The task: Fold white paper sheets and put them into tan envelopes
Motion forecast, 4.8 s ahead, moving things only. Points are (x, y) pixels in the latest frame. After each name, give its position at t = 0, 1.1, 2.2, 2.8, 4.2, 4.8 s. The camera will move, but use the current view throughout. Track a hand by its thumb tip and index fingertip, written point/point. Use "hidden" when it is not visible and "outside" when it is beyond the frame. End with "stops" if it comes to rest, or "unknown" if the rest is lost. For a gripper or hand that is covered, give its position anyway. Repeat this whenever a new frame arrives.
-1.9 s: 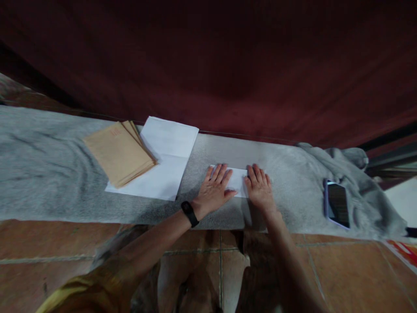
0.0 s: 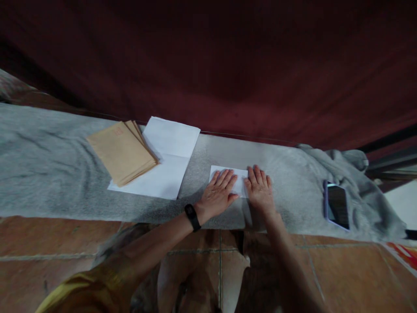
folded white paper sheet: (238, 182) (240, 176) (228, 186) (224, 186) (242, 175) (242, 175)
tan envelope: (119, 152) (119, 152) (119, 152) (119, 152) (205, 181) (219, 189)
left hand: (237, 196)/(237, 178) (239, 182)/(240, 171) (218, 184)/(222, 176) (190, 170)/(188, 162) (214, 211)/(225, 173) (219, 210)/(233, 175)
right hand: (247, 181)/(249, 169) (258, 171)/(246, 172) (234, 185)/(232, 173) (232, 192)/(232, 177) (234, 190)/(232, 186) (252, 184)/(248, 181)

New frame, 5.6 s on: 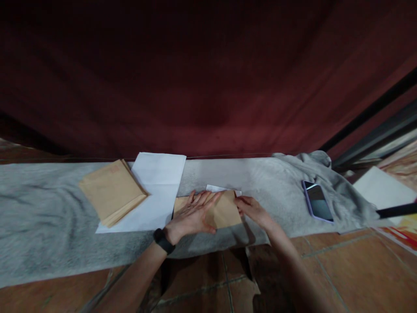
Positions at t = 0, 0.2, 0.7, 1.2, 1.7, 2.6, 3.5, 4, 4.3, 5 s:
folded white paper sheet: (219, 189) (219, 189) (219, 189) (219, 189) (225, 206) (221, 207) (242, 193) (243, 192) (247, 193) (247, 194)
tan envelope: (208, 210) (208, 211) (208, 212) (205, 201) (189, 192) (185, 192) (188, 193) (201, 196) (205, 197) (206, 199)
left hand: (214, 231)/(220, 194) (214, 231)/(220, 195) (214, 234)/(220, 193) (201, 216)/(209, 185) (185, 209)/(189, 177) (180, 208)/(183, 177) (183, 209)/(188, 177) (195, 212)/(202, 179) (199, 215)/(205, 181) (202, 219)/(210, 186)
right hand: (233, 202)/(231, 208) (234, 204)/(234, 206) (230, 202)/(226, 204) (243, 189)/(237, 192) (233, 202)/(238, 199) (230, 203)/(233, 203) (248, 194)/(248, 197) (231, 195)/(228, 199) stops

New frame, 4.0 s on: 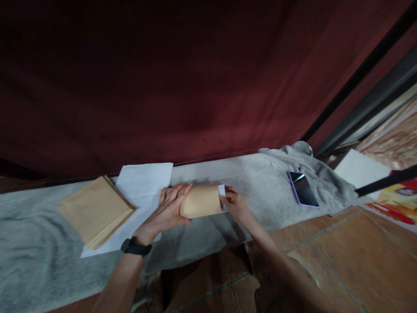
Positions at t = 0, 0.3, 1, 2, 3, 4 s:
tan envelope: (192, 202) (196, 202) (197, 204) (198, 206) (200, 206) (204, 186)
left hand: (187, 218)/(190, 185) (191, 221)/(193, 186) (195, 225)/(199, 190) (199, 225)/(206, 192) (199, 223)/(206, 191) (206, 198)/(204, 197)

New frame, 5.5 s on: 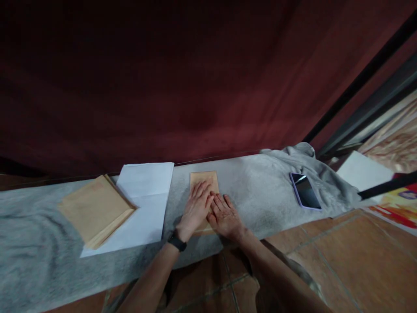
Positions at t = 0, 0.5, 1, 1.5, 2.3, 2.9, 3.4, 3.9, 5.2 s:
left hand: (209, 197)/(209, 188) (214, 188)/(215, 177) (216, 203)/(216, 189) (218, 237)/(219, 215) (212, 225)/(216, 211) (210, 223)/(207, 205) (207, 221)/(202, 203) (199, 219)/(201, 203) (209, 198)/(203, 185)
right hand: (209, 215)/(208, 199) (211, 219)/(207, 208) (222, 200)/(217, 198) (212, 208)/(208, 196) (210, 195)/(210, 182) (206, 204)/(207, 190) (211, 207)/(212, 191) (208, 218)/(206, 202) (211, 215)/(212, 199)

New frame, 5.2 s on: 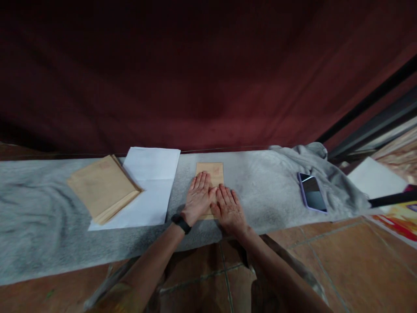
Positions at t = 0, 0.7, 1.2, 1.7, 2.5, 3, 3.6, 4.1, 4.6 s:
left hand: (213, 189)/(208, 176) (212, 205)/(210, 188) (212, 214)/(213, 199) (210, 214)/(213, 199) (206, 213)/(210, 197) (207, 213)/(209, 197) (208, 213)/(205, 194) (209, 214)/(204, 193) (202, 205)/(204, 190)
right hand: (214, 206)/(217, 190) (216, 205)/(218, 189) (217, 207)/(218, 190) (219, 215)/(218, 193) (218, 202)/(217, 186) (210, 197)/(214, 182) (213, 192)/(217, 179) (213, 193)/(218, 180) (206, 202)/(210, 187)

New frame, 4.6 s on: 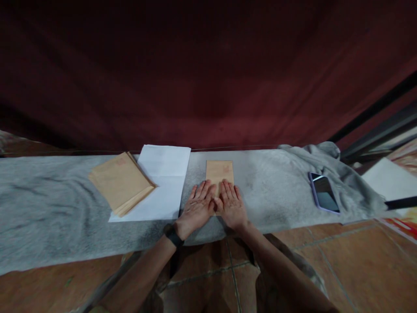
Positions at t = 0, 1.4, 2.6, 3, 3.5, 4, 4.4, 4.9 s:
tan envelope: (220, 187) (220, 188) (232, 171) (223, 177) (223, 186) stops
left hand: (213, 201)/(214, 188) (214, 194)/(211, 180) (231, 196)/(231, 188) (226, 199)/(222, 188) (214, 192)/(215, 186) (233, 184)/(236, 175) (233, 179)/(234, 168) (233, 197)/(235, 181)
right hand: (217, 199)/(220, 184) (226, 196)/(229, 183) (238, 194)/(228, 186) (244, 188)/(250, 174) (223, 204)/(223, 187) (218, 216)/(215, 203) (220, 216)/(213, 214) (232, 197)/(228, 207)

